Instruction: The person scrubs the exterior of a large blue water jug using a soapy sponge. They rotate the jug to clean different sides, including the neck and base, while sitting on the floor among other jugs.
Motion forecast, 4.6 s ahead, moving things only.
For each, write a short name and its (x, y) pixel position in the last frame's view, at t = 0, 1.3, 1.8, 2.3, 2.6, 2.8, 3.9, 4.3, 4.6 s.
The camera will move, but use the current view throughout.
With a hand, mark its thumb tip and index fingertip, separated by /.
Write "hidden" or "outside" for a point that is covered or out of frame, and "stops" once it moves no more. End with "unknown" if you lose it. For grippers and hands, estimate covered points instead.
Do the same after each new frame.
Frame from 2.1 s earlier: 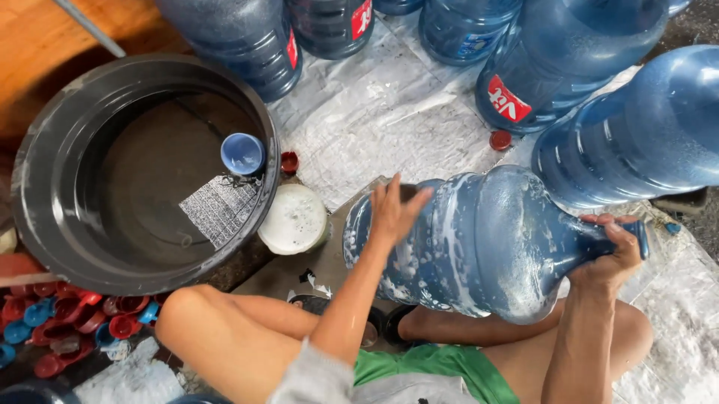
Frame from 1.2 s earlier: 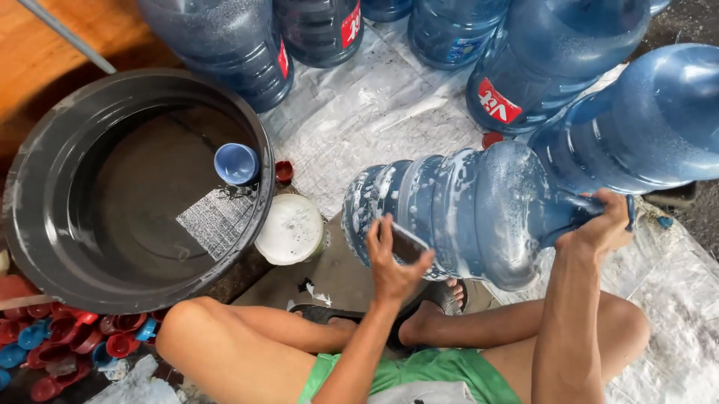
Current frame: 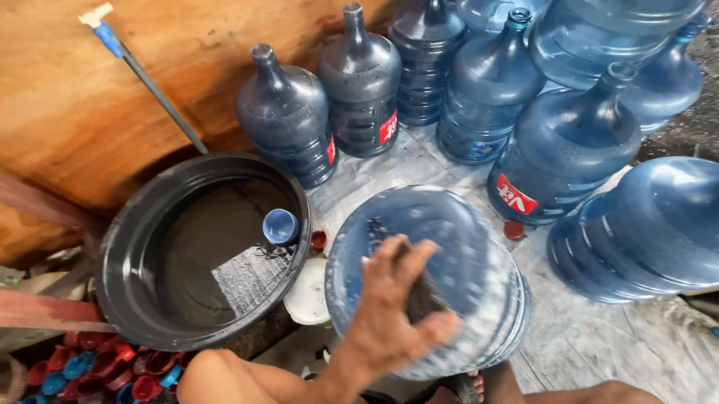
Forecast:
soapy blue water jug: (433, 281) (461, 260) (460, 268) (467, 257) (454, 259) (450, 257) (474, 252) (469, 265) (470, 280)
dark and white sponge: (420, 294) (478, 306) (460, 304) (393, 217) (380, 222) (436, 312) (411, 295) (380, 251) (400, 230)
left hand: (453, 320)/(432, 242) (497, 319)/(473, 247) (464, 304)/(447, 247) (425, 236)/(385, 194) (424, 240)/(376, 203) (459, 315)/(414, 254) (434, 294)/(385, 244) (411, 259)/(369, 216) (426, 257)/(382, 192)
right hand: (540, 257)/(533, 256) (532, 268)/(543, 236) (536, 263)/(547, 234) (543, 250)/(554, 223) (521, 251)/(536, 223) (521, 249)/(534, 223) (545, 254)/(556, 226) (538, 263)/(545, 230) (552, 258)/(546, 236)

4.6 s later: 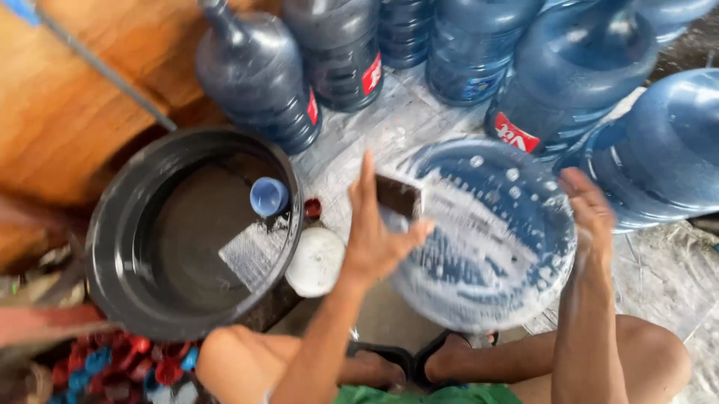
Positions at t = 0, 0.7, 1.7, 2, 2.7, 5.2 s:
soapy blue water jug: (477, 233) (487, 230) (435, 231) (432, 233) (472, 218) hidden
dark and white sponge: (398, 194) (392, 200) (518, 190) (534, 176) (442, 162) (430, 227)
left hand: (430, 220)/(372, 153) (418, 211)/(379, 176) (538, 217)/(523, 154) (551, 214)/(534, 158) (463, 190)/(446, 125) (435, 229)/(394, 191)
right hand: (566, 200)/(557, 176) (545, 249)/(579, 205) (498, 230)/(536, 184) (510, 243)/(522, 227) (542, 206)/(561, 166) unknown

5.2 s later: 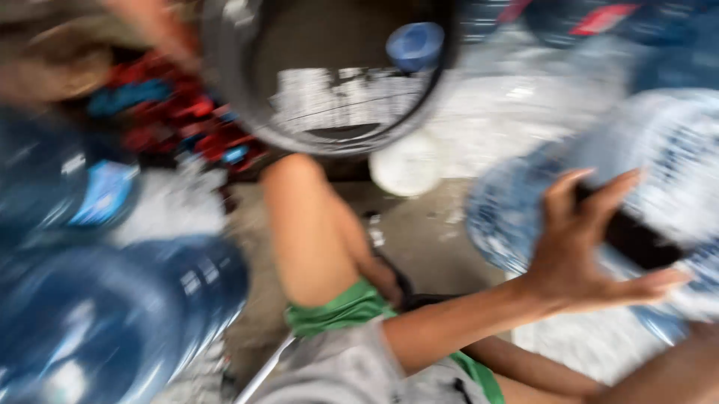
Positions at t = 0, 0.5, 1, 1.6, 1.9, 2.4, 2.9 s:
soapy blue water jug: hidden (642, 214) (647, 189) (669, 191) (666, 176) (685, 205) (686, 187)
dark and white sponge: (629, 232) (611, 119) (600, 183) (621, 120) (634, 119) (596, 155) (630, 182)
left hand: (636, 239)/(622, 168) (637, 137)/(608, 81) (650, 210)/(580, 124) (646, 138)/(617, 74) (664, 156)/(617, 79) (632, 167)/(594, 103) (672, 206)/(617, 123)

